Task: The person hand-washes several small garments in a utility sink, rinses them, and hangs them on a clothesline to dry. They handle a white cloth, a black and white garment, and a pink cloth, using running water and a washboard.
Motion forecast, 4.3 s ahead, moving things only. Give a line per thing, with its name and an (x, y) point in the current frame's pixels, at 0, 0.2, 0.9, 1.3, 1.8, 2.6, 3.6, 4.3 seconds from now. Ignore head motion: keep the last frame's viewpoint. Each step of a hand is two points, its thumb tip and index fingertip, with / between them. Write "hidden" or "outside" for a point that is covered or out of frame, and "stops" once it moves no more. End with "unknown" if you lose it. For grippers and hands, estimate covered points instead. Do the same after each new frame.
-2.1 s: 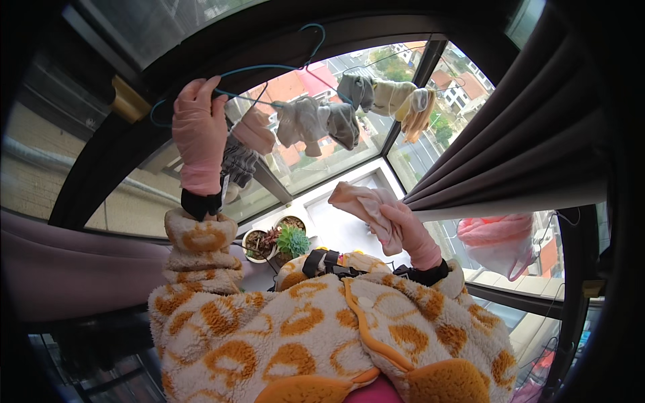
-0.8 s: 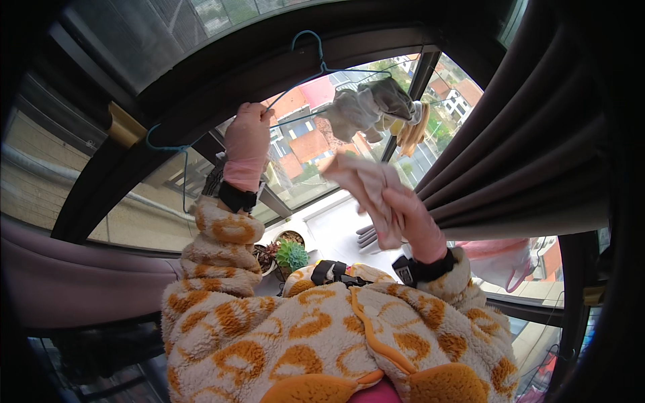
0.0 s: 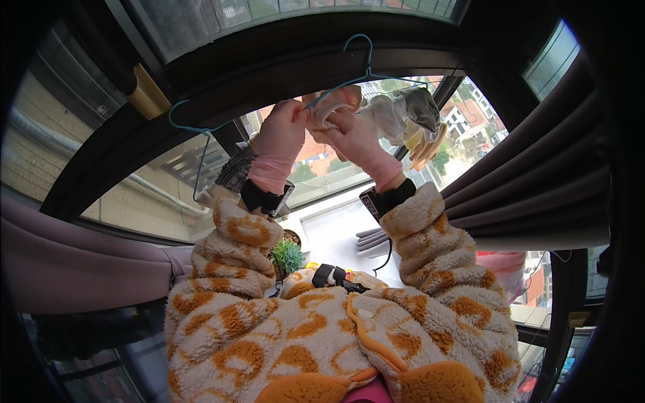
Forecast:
pale pink socks: (331, 109) (332, 134) (338, 141) (329, 145) (310, 139) stops
blue wire hanger with gray socks: (367, 92) (366, 91) (367, 92) (368, 96) (365, 93) (351, 94) stops
left hand: (303, 110)/(302, 107) (306, 112)/(305, 111) (318, 119)/(310, 113) (308, 124)/(309, 117) (324, 129)/(299, 108) (305, 171)/(287, 153) (250, 134)/(249, 136) (261, 141)/(251, 127)
right hand: (323, 129)/(320, 117) (321, 118)/(316, 120) (350, 125)/(340, 130) (349, 128)/(341, 136) (349, 179)/(330, 187) (420, 397)/(414, 386) (403, 358)/(392, 350) (407, 359)/(396, 350)

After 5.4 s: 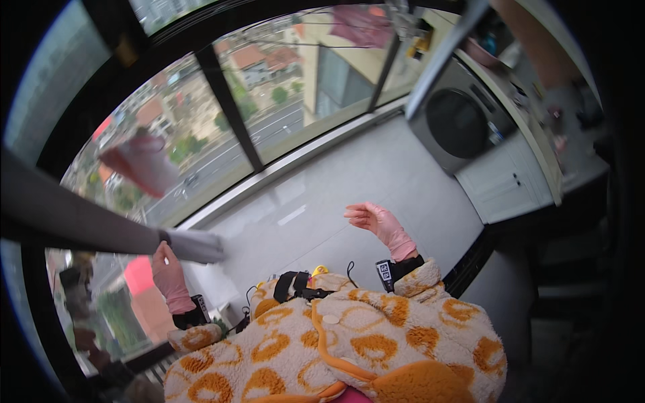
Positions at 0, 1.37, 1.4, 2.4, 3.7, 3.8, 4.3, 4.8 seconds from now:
white socks with black stripes: hidden (494, 89) (494, 89) (512, 92) (527, 117) stops
left hand: (166, 247)/(163, 245) (425, 99)/(424, 95) (423, 95)/(422, 92) (483, 83)/(485, 84) (518, 121)/(514, 121) (518, 123)/(516, 122) (507, 126)/(508, 125) (514, 122)/(515, 122)
right hand: (368, 202)/(350, 207) (500, 181)/(499, 189) (501, 168)/(502, 176) (514, 111)/(517, 106) (524, 121)/(519, 122) stops

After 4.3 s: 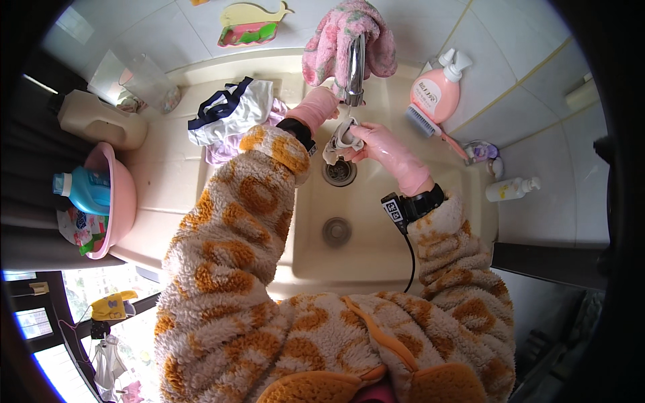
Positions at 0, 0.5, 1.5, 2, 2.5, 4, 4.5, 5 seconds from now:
white socks with black stripes: (343, 140) (342, 142) (341, 144) (344, 149) (339, 153) (336, 146) hidden hidden
left hand: (336, 114)/(336, 106) (338, 110)/(340, 103) (324, 121)/(331, 118) (334, 121)/(333, 124) (336, 119)/(318, 94) (332, 112)/(346, 113) (359, 129)/(355, 132) (361, 146)/(354, 140)
right hand: (349, 126)/(342, 136) (351, 128)/(344, 139) (362, 117)/(348, 122) (362, 118)/(358, 120) (339, 127)/(335, 127) (360, 133)/(356, 115) (345, 111)/(343, 117) (342, 125)/(345, 124)

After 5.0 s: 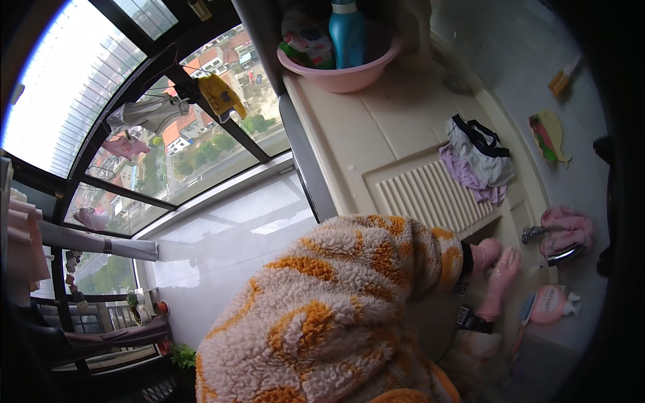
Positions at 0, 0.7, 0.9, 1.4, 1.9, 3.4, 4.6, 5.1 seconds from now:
white socks with black stripes: hidden (511, 272) (510, 273) (503, 242) (504, 261) (519, 272) (492, 257) (491, 249)
left hand: (490, 269)/(491, 261) (509, 253)/(512, 258) (509, 248)/(516, 250) (508, 218)/(513, 233) (517, 226)/(514, 243) (515, 249)/(516, 255) (506, 224)/(501, 238) (494, 226)/(498, 231)
right hand: (508, 248)/(505, 249) (536, 294)/(531, 281) (533, 298)/(529, 285) (494, 245)/(507, 238) (535, 271)/(526, 263) (513, 284)/(537, 265) (524, 258)/(510, 256) (498, 254)/(508, 240)

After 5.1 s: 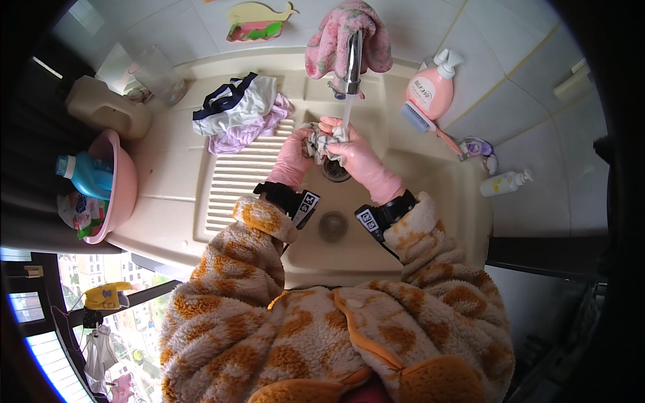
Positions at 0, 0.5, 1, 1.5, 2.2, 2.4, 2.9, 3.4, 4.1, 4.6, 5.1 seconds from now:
white socks with black stripes: (326, 143) (341, 153) (336, 139) (347, 139) (336, 143) (340, 146) (365, 135) (357, 146) hidden hidden hidden
left hand: (308, 128)/(315, 125) (323, 129)/(335, 133) (325, 123)/(326, 113) (334, 118)/(353, 122) (311, 119)/(317, 119) (311, 100)/(314, 94) (349, 101)/(353, 109) (346, 124)/(359, 118) (375, 186)/(377, 191) (353, 218)/(348, 218) (356, 204)/(359, 206)
right hand: (330, 141)/(325, 121) (346, 108)/(340, 128) (350, 139)/(349, 141) (344, 147)/(344, 125) (342, 137)/(339, 130) (333, 140)/(328, 132) (362, 124)/(355, 120) (364, 119)/(350, 120) (346, 140)/(331, 134) (325, 179)/(335, 193) (333, 169)/(339, 181)

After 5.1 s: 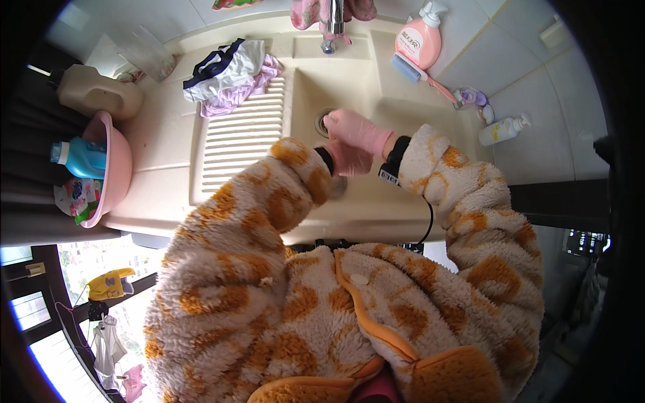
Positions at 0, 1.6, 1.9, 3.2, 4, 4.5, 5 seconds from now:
white socks with black stripes: hidden (307, 229) (238, 274) (118, 344) (81, 302) (89, 285) (93, 287)
pink wire hanger with black and yellow socks: (84, 303) (84, 303) (84, 303) (84, 303) (71, 275) (69, 282) (65, 292)
left hand: (354, 157)/(356, 160) (290, 239)/(318, 213) (236, 333)/(227, 297) (116, 344)/(116, 334) (88, 308)/(79, 299) (83, 288)/(85, 287) (81, 286)/(90, 292)
right hand: (327, 120)/(334, 133) (315, 235)/(308, 213) (232, 173)/(218, 175) (88, 281)/(77, 272) (78, 243)/(83, 244) (79, 251)/(84, 255) (74, 265)/(70, 264)

